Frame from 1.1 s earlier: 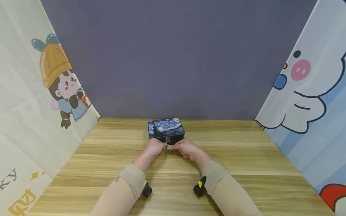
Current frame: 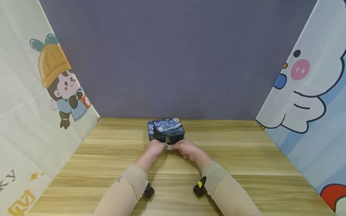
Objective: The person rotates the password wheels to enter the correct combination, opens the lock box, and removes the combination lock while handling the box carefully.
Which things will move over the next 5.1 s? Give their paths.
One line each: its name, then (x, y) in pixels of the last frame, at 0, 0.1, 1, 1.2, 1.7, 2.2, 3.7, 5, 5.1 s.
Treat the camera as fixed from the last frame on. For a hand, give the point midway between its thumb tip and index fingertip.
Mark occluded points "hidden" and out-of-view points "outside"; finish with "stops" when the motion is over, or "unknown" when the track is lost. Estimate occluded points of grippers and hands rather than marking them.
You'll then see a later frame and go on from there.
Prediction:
small metal combination padlock: (170, 147) (170, 147) (168, 146) (167, 146) (167, 147) (169, 146) (184, 164) (184, 168) (184, 168)
left hand: (167, 147) (167, 147) (165, 147) (163, 147) (162, 148) (167, 146) (181, 166) stops
right hand: (174, 150) (174, 149) (173, 148) (172, 148) (171, 149) (173, 147) (189, 167) (190, 171) (190, 170)

